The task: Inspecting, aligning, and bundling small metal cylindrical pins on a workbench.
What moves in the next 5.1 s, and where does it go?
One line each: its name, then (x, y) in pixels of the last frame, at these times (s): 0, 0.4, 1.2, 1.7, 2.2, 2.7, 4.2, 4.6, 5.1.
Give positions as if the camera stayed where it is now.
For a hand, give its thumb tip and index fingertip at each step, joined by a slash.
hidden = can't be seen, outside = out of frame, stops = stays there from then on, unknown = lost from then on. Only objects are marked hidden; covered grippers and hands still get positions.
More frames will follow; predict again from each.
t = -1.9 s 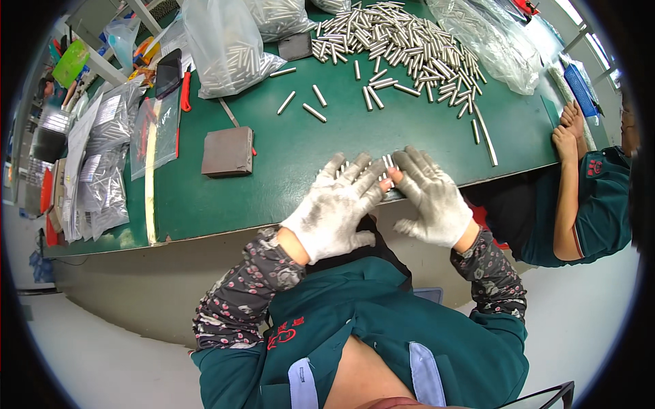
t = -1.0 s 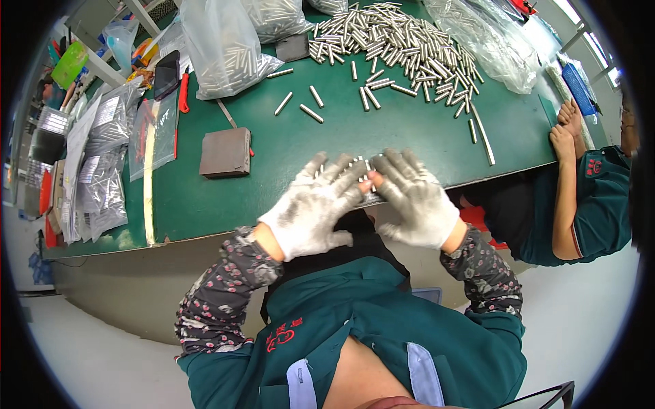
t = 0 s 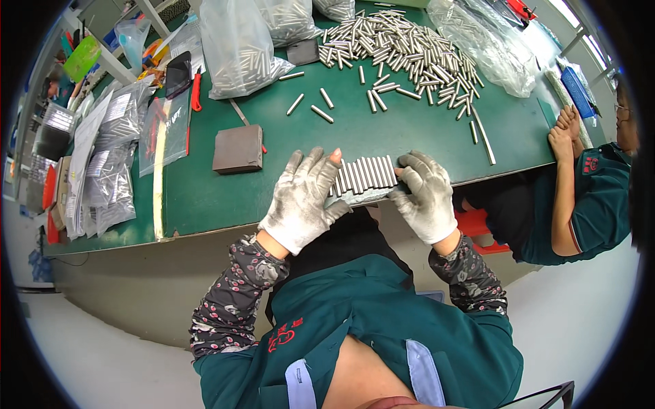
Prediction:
bunch of metal pins: (360, 175) (355, 176) (327, 177) (335, 178) (340, 212) (340, 210) (329, 167) stops
left hand: (339, 208)/(343, 149) (334, 194)/(329, 143) (330, 195)/(323, 171) (309, 219)/(307, 200) (314, 193)/(351, 187) (364, 224)/(358, 220) (322, 142)/(322, 121) (343, 182)/(314, 117) (343, 186)/(310, 115)
right hand: (397, 193)/(403, 172) (403, 179)/(407, 162) (333, 166)/(329, 149) (328, 181)/(328, 172) (331, 220)/(329, 207) (362, 186)/(328, 174) (335, 183)/(333, 161) (318, 156)/(323, 150) (326, 147)/(331, 144)

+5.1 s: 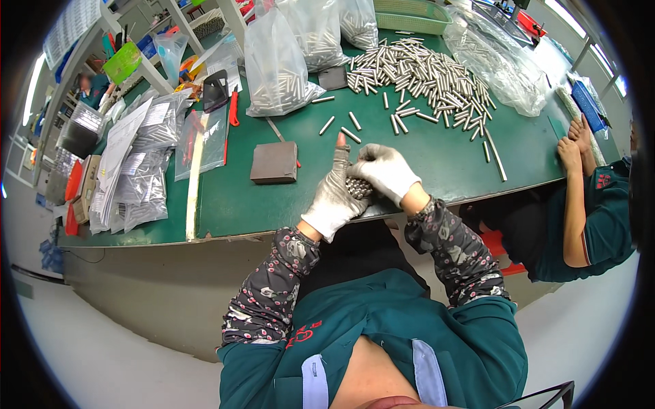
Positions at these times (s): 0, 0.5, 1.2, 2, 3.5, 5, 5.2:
bunch of metal pins: (358, 186) (354, 187) (353, 182) (365, 172) (348, 181) (348, 187) (348, 191)
brown sanding block: (274, 163) (274, 163) (274, 163) (273, 164) (343, 204) (343, 207) (342, 210)
left hand: (368, 201)/(340, 136) (366, 201)/(339, 137) (360, 211)/(336, 160) (280, 184)/(256, 129) (356, 218)/(338, 169) (355, 214)/(340, 171) (353, 210)/(338, 170)
right hand: (353, 164)/(358, 162) (347, 172)/(358, 156) (340, 164)/(347, 164) (355, 165)/(361, 166) (328, 186)/(340, 181) stops

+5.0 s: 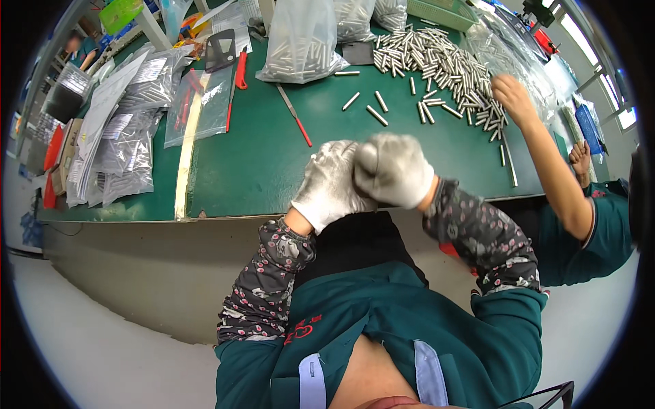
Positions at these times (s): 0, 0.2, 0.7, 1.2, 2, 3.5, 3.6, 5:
bunch of metal pins: (377, 172) (375, 176) (376, 168) (422, 138) (435, 137) (406, 107) (408, 98) hidden
brown sanding block: (360, 192) (360, 195) (360, 189) (374, 177) (371, 176) (378, 180) (377, 181) (364, 173)
left hand: (372, 201)/(361, 152) (371, 197)/(360, 151) (372, 197)/(358, 151) (364, 203)/(360, 152) (360, 202)/(356, 154) (375, 209)/(365, 150) (373, 204)/(365, 144) (244, 12)/outside
right hand: (359, 166)/(368, 165) (357, 165)/(368, 163) (354, 167)/(365, 163) (429, 113)/(426, 118) (439, 119)/(437, 123) (398, 71)/(393, 80) (397, 61)/(393, 70) outside

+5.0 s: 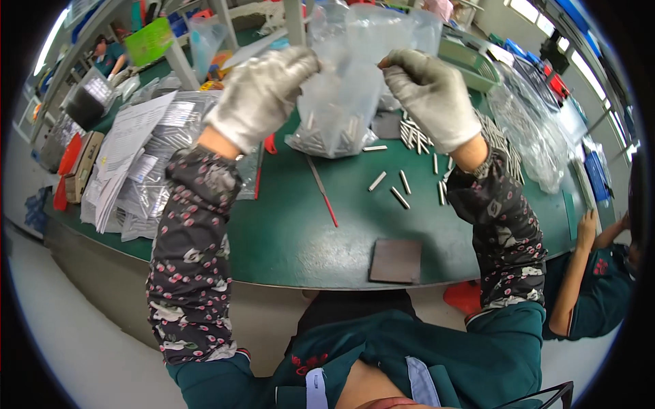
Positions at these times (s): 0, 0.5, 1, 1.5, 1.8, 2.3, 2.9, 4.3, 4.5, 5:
brown sanding block: (396, 261) (407, 257) (285, 202) (272, 214) stops
bunch of metal pins: hidden hidden (456, 174) (428, 189) (416, 211) (407, 241) (403, 240) (405, 230) (401, 236) (397, 245)
left hand: (290, 82)/(315, 66) (391, 264)/(395, 218) (291, 223)/(273, 181) (407, 204)/(392, 156) (412, 225)/(414, 195) (407, 260)/(404, 217) (394, 260)/(402, 220) (391, 235)/(386, 221) (390, 246)/(385, 221) (372, 238)/(389, 232)
right hand: (387, 74)/(385, 68) (454, 194)/(456, 192) (462, 179)/(451, 166) (437, 184)/(434, 180) (420, 217)/(423, 209) (424, 241)/(417, 231) (425, 243)/(419, 236) (413, 238)/(423, 223) (405, 247)/(411, 215) (406, 257)/(405, 224)

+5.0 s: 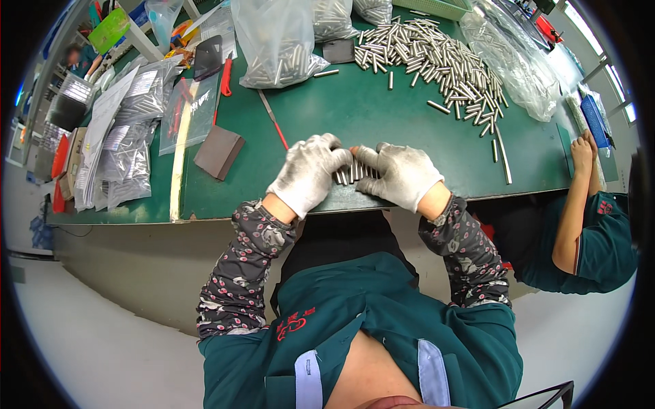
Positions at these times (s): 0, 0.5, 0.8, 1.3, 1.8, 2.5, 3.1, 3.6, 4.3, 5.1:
brown sanding block: (219, 152) (219, 152) (219, 152) (219, 152) (219, 152) (219, 152) (218, 159) (289, 164) (291, 149) (291, 175)
bunch of metal pins: (354, 172) (355, 176) (352, 182) (355, 181) (355, 180) (345, 181) stops
single metal pin: hidden hidden hidden hidden hidden (300, 166) (207, 189) (265, 179) (272, 177) (270, 170)
left hand: (325, 166)/(342, 158) (354, 195)/(350, 156) (350, 207)/(345, 165) (351, 203)/(345, 159) (349, 191)/(346, 154) (290, 162)/(297, 153) (193, 185)/(198, 182) (253, 172)/(255, 168) (257, 175)/(256, 169) (262, 164)/(266, 160)
right hand: (365, 185)/(362, 149) (359, 195)/(360, 157) (356, 203)/(359, 162) (357, 202)/(365, 160) (360, 197)/(364, 159) (304, 181)/(308, 185) (236, 155)/(201, 142) (297, 179)/(273, 140) (281, 174)/(272, 140) (297, 193)/(277, 155)

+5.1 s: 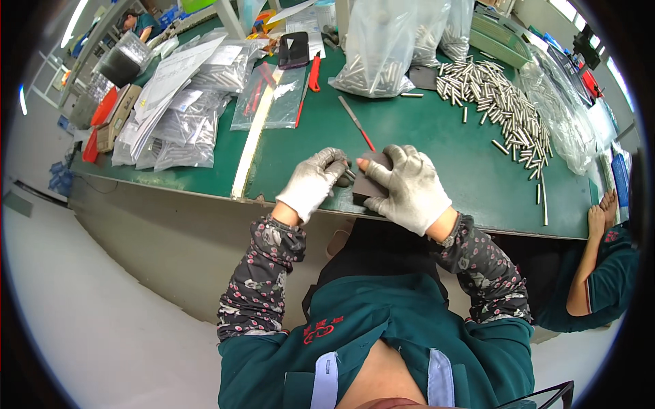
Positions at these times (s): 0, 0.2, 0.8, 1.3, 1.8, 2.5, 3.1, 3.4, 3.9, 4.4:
brown sanding block: (375, 181) (437, 166) (509, 219) (515, 221) (518, 213) (520, 216) (513, 217) (511, 220) (514, 215) (505, 218)
single metal pin: (349, 174) (394, 163) (484, 210) (483, 208) (484, 209) (485, 209) (483, 207) stops
left hand: (345, 165)/(345, 163) (384, 149)/(386, 150) (487, 194)/(483, 193) (484, 194)/(481, 193) (484, 194)/(482, 194) (486, 194)/(484, 194) (484, 195)/(482, 195) (479, 195)/(479, 195) (482, 195)/(480, 195) (487, 196)/(481, 195)
right hand: (375, 200)/(365, 159) (433, 190)/(447, 140) (501, 240)/(515, 202) (502, 238)/(517, 203) (509, 230)/(531, 201) (507, 246)/(531, 197) (499, 239)/(518, 201) (503, 229)/(517, 200) (509, 223)/(523, 195) (506, 221)/(518, 195)

